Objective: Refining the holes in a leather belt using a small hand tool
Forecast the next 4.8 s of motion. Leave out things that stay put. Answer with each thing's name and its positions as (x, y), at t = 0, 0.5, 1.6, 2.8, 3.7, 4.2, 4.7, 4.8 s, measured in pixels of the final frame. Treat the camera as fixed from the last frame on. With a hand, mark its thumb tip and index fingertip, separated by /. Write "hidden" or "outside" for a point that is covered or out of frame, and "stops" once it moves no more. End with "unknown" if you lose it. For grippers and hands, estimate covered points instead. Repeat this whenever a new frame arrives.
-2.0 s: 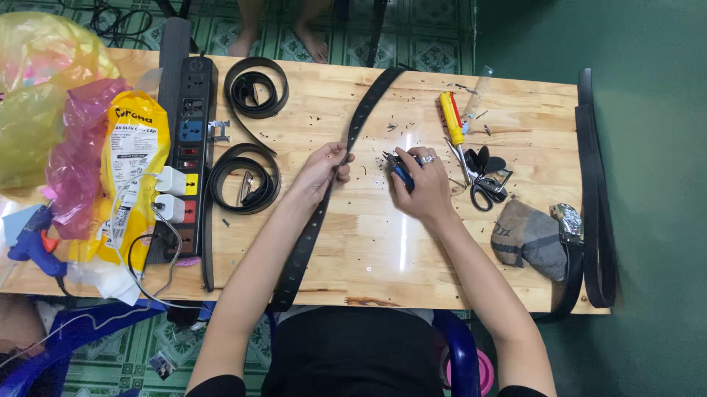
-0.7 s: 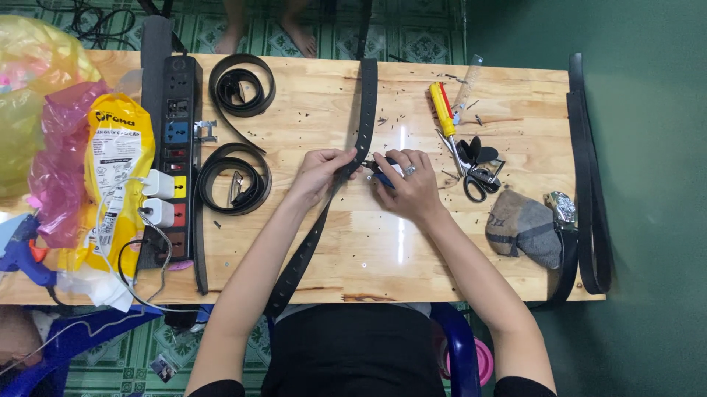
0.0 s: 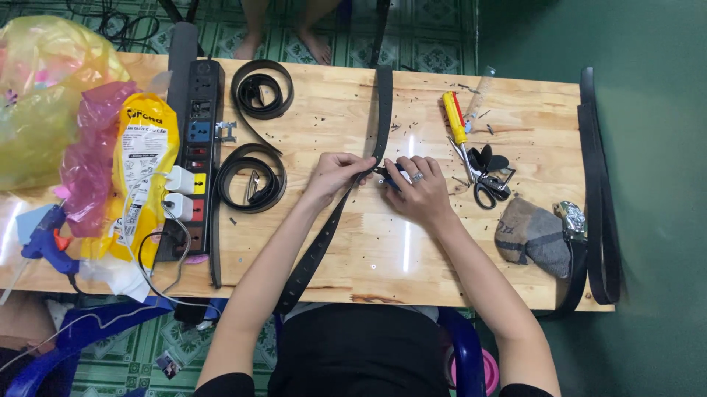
right hand: (389, 181)/(385, 162) (387, 180)/(387, 165) (387, 177)/(384, 162) (391, 178)/(386, 164) (404, 176)/(389, 162) (395, 176)/(380, 186) (394, 179)/(388, 196) (395, 178)/(387, 190)

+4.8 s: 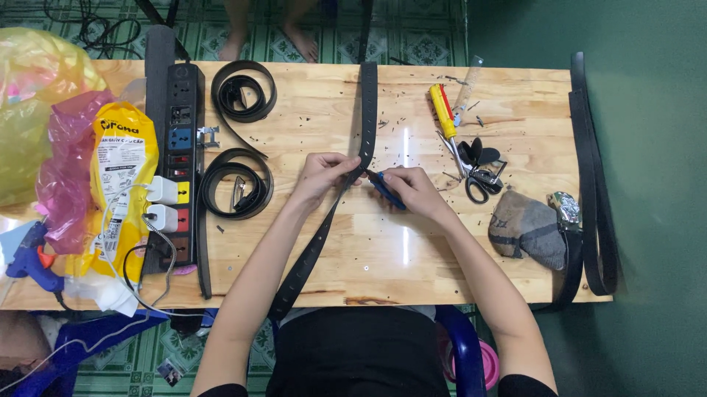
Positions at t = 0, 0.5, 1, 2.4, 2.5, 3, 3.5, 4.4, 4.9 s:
right hand: (383, 177)/(375, 191) (385, 176)/(375, 186) (382, 178)/(372, 178) stops

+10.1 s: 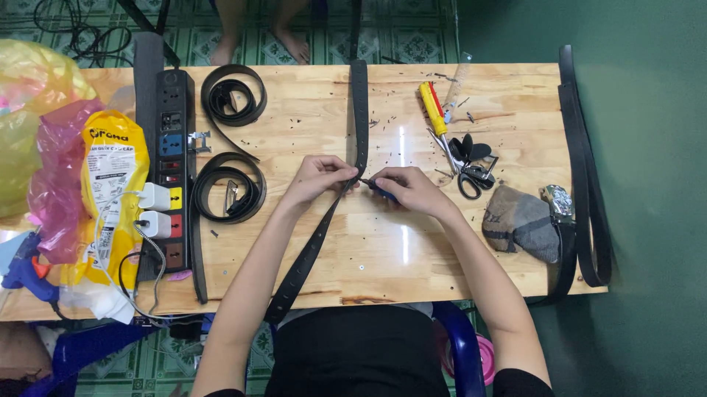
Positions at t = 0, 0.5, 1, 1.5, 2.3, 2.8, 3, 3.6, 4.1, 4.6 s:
blue-handled cutting pliers: (377, 187) (377, 188) (377, 179) (380, 172) (373, 173) (376, 172) (375, 173) (375, 171) (374, 171) (379, 161)
left hand: (356, 174)/(355, 171) (357, 173)/(355, 170) (350, 160)/(352, 156) stops
right hand: (377, 180)/(368, 184) (380, 182)/(372, 187) (380, 179)/(371, 176) (371, 178)/(370, 160) (368, 177)/(364, 163) (373, 177)/(372, 162) (370, 176)/(368, 161) (372, 175)/(368, 165) (370, 175)/(366, 165) (366, 165)/(372, 146)

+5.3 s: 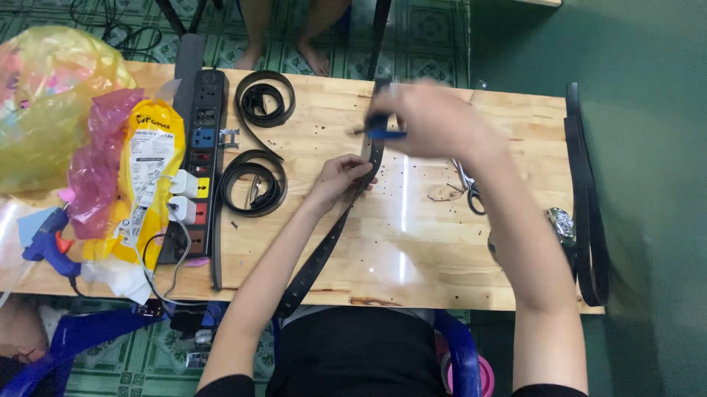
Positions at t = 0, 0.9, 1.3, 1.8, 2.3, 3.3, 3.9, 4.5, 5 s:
black leather belt with punched holes: (358, 190) (349, 172) (345, 168) (345, 187) (345, 186) (363, 177) stops
blue-handled cutting pliers: (379, 128) (420, 179) (424, 183) (420, 189) (416, 182) (398, 175) (406, 163) (402, 169) (399, 171)
left hand: (375, 167)/(372, 163) (360, 166)/(358, 146) (364, 174)/(353, 138) (363, 180)/(356, 148) (362, 181)/(355, 148) (373, 159)/(375, 145) (372, 164)/(377, 149) (372, 155)/(382, 144) (376, 157)/(382, 146)
right hand: (381, 144)/(369, 123) (413, 182)/(411, 163) (420, 186)/(418, 169) (411, 194)/(412, 175) (411, 189)/(414, 165) (389, 179)/(395, 160) (397, 167)/(400, 149) (394, 173)/(394, 157) (392, 173)/(391, 157)

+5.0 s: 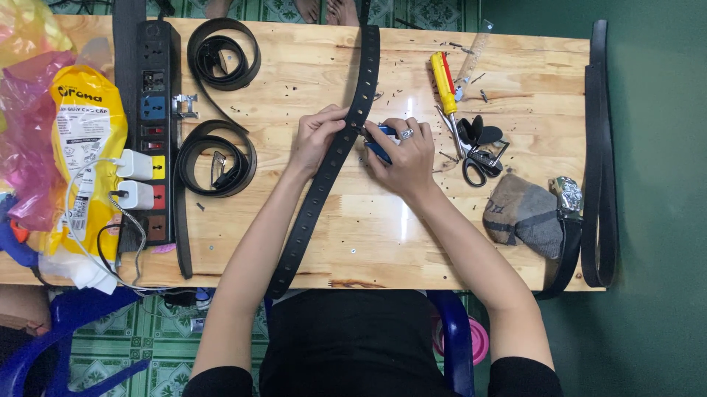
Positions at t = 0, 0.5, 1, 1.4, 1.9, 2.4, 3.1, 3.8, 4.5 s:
black leather belt with punched holes: (338, 151) (338, 152) (337, 153) (338, 152) (337, 151) (340, 152) (336, 151) (345, 155) (353, 156)
blue-handled cutting pliers: (376, 139) (371, 144) (368, 142) (372, 144) (370, 142) (370, 141) (380, 147) (389, 134) (399, 126)
left hand: (349, 122)/(357, 107) (349, 123)/(354, 105) (347, 121)/(349, 103) (346, 121)/(348, 100) (345, 120)/(346, 100) (347, 119)/(347, 100) (346, 112)/(340, 101) (352, 133)/(353, 101) (361, 142)/(362, 118)
right hand: (368, 142)/(364, 123) (364, 148)/(360, 129) (359, 150)/(356, 131) (363, 147)/(364, 128) (363, 148)/(358, 131) (364, 147)/(358, 127) (371, 146)/(366, 132) (399, 127)/(373, 109) (380, 138)/(385, 108)

